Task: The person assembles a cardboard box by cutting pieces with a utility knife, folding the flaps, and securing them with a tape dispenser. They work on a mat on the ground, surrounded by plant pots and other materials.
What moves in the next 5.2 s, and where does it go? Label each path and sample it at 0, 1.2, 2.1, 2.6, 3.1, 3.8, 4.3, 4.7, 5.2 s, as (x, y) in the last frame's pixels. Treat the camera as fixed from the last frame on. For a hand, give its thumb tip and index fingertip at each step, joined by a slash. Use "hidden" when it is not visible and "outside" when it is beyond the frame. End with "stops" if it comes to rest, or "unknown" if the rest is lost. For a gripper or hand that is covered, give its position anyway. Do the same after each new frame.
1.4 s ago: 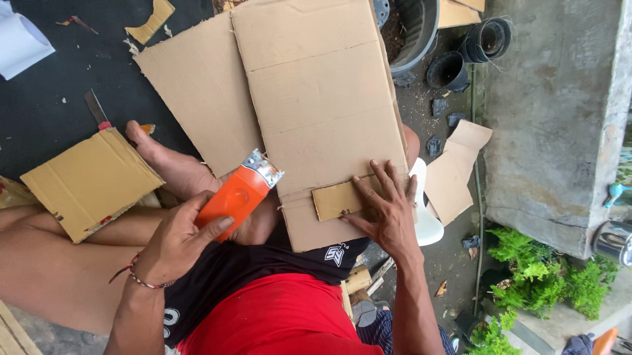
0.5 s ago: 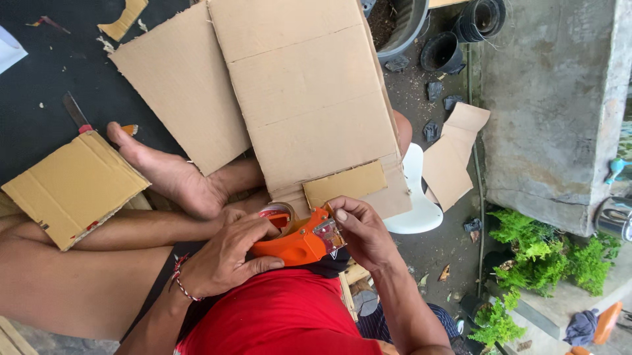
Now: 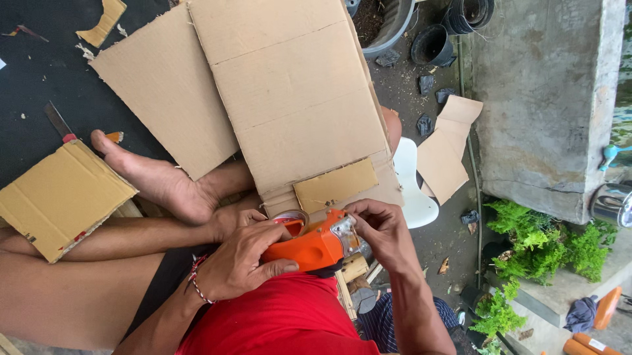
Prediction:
orange tape dispenser: (308, 244) (291, 204) (235, 220) (124, 209) (93, 53) outside stops
large folded cardboard box: (294, 106) (288, 104) (235, 107) (298, 112) (291, 124) (235, 93) (249, 84) (236, 72) (236, 78)
small cardboard strip: (336, 185) (336, 185) (268, 206) (307, 193) (278, 158) (193, 141) (154, 121) (130, 108) (163, 103)
left hand: (297, 267)/(282, 247) (283, 223)/(260, 215) (178, 246)/(181, 226) (54, 239)/(46, 220) outside outside outside outside (5, 1)/outside
right hand: (346, 218)/(342, 215) (393, 152)/(402, 149) (308, 195)/(316, 197) (376, 186)/(382, 193) (425, 162)/(434, 138) (328, 148)/(347, 123) (330, 149)/(344, 126) (328, 147)/(342, 119) (327, 146)/(337, 115)

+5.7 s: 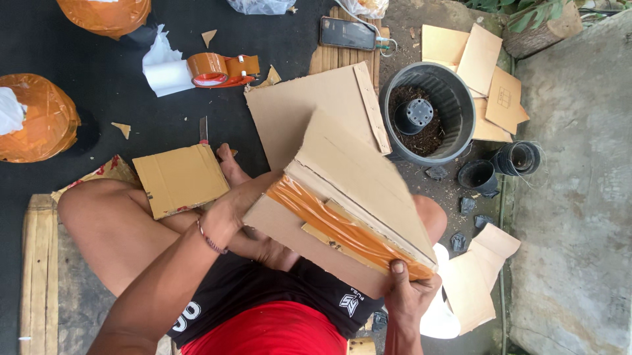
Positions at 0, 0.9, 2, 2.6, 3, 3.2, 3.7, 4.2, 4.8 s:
orange tape dispenser: (222, 70) (222, 70) (222, 70) (222, 70) (222, 70) (222, 70) (205, 56) (278, 254) (322, 274)
large folded cardboard box: (346, 202) (374, 224) (364, 99) (319, 92) (359, 157) (360, 173) (366, 160) stops
small cardboard strip: (346, 237) (379, 290) (363, 175) (339, 145) (383, 208) (390, 233) (407, 231) stops
left hand: (286, 174)/(312, 180) (345, 278)/(349, 270) (321, 169)/(321, 155) (235, 159)/(226, 122) (167, 96)/(158, 64) (199, 64)/(184, 12) (181, 47)/(182, 30) (258, 231)/(279, 223) (326, 300)/(310, 268)
right hand: (401, 263)/(405, 246) (341, 322)/(368, 285) (430, 145)/(443, 123) (371, 116)/(379, 104) (417, 173)/(431, 156) (430, 207)/(457, 190) (368, 201)/(384, 176) (337, 246)/(329, 232) (375, 270)/(370, 268)

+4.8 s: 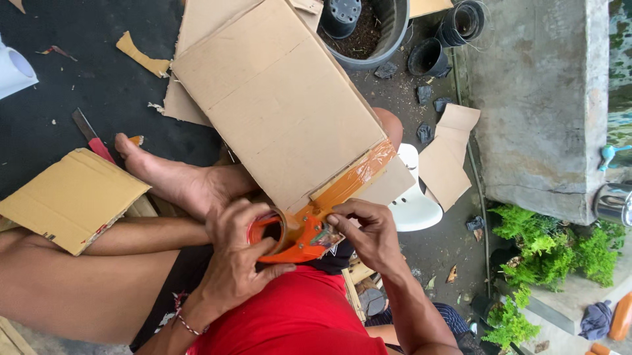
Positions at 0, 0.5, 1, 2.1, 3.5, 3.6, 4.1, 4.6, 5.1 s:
orange tape dispenser: (291, 237) (319, 220) (317, 205) (295, 218) (183, 109) stops
large folded cardboard box: (288, 113) (288, 113) (286, 108) (272, 120) (309, 93) (322, 99) (387, 119) (384, 143) (323, 89)
small cardboard strip: (348, 182) (348, 182) (348, 182) (344, 186) (304, 146) (315, 150) (386, 190) (362, 170) (345, 155)
left hand: (294, 270)/(272, 245) (320, 238)/(305, 235) (324, 217)/(301, 222) (282, 235)/(278, 234) (228, 160)/(176, 111) (220, 135)/(222, 108) (307, 164)/(325, 176) (337, 209)/(343, 214) (282, 154)/(284, 155)
right hand: (333, 220)/(329, 219) (409, 145)/(408, 142) (393, 133)/(402, 127) (371, 144)/(378, 164) (417, 115)/(405, 146) (425, 123)/(414, 154) (460, 156)/(518, 127) (367, 226)/(396, 171) (379, 141)/(397, 130)

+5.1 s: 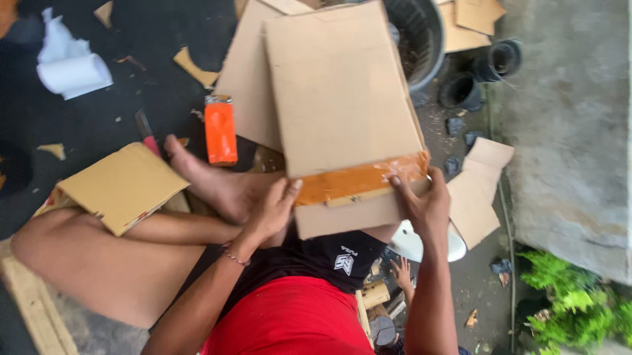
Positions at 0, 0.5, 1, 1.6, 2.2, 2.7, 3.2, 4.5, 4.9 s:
orange tape dispenser: (220, 130) (219, 125) (298, 243) (325, 278) (311, 256) (329, 237) (329, 236) (162, 118) (162, 118)
large folded cardboard box: (346, 123) (351, 131) (360, 132) (360, 132) (360, 132) (360, 132) (353, 131) (377, 151) (368, 143)
small cardboard strip: (359, 187) (371, 207) (381, 210) (381, 210) (381, 210) hidden hidden hidden hidden
left hand: (300, 180)/(302, 180) (242, 129)/(214, 119) (294, 260)/(294, 216) (317, 303)/(328, 246) (309, 276)/(313, 220) (327, 253)/(323, 210) (327, 252)/(322, 211) (178, 136)/(136, 108) (268, 195)/(255, 162)
right hand: (394, 178)/(414, 168) (408, 196)/(427, 189) (392, 234)/(362, 218) (369, 257)/(361, 250) (458, 223)/(458, 221) (442, 195)/(439, 194) (448, 198)/(430, 202) (436, 209)/(430, 202) (405, 214)/(399, 207)

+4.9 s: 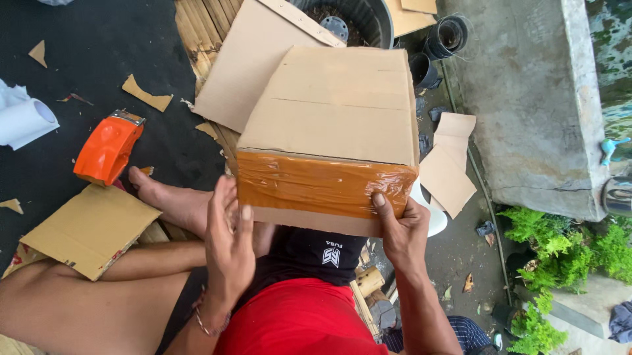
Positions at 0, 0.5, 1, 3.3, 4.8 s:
large folded cardboard box: (331, 138) (336, 152) (291, 150) (140, 130) (140, 130)
left hand: (246, 206)/(228, 176) (294, 213)/(286, 237) (247, 235)/(263, 235) unknown
right hand: (380, 198)/(374, 192) (358, 216)/(402, 191) (310, 242)/(318, 202) (259, 53)/(271, 73) (277, 100)/(275, 94)

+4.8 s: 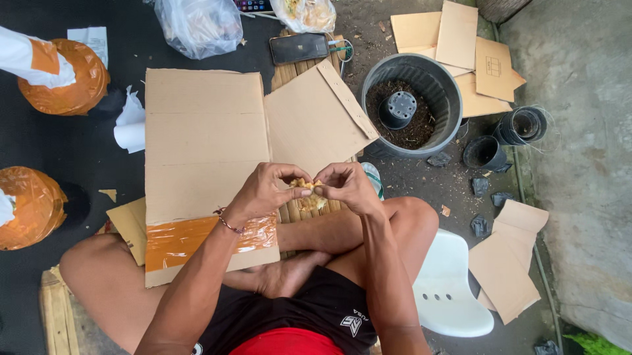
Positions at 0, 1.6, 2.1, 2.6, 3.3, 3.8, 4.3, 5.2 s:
large folded cardboard box: (207, 173) (210, 163) (214, 164) (221, 155) (222, 155) (220, 147) (281, 133) (288, 170)
small yellow snack piece: (307, 184) hidden hidden (324, 14) hidden hidden hidden hidden
left hand: (310, 192)/(309, 182) (161, 177)/(137, 171) (167, 173)/(160, 178) (169, 160)/(162, 165) (166, 161)/(160, 158) (149, 172)/(156, 159) (185, 181)/(197, 154) (219, 215)/(208, 176)
right hand: (319, 188)/(319, 183) (449, 292)/(433, 291) (401, 266)/(390, 254) (332, 13)/(334, 10) (345, 121)/(355, 109) (431, 200)/(437, 198) (424, 263)/(425, 252) (321, 197)/(331, 194)

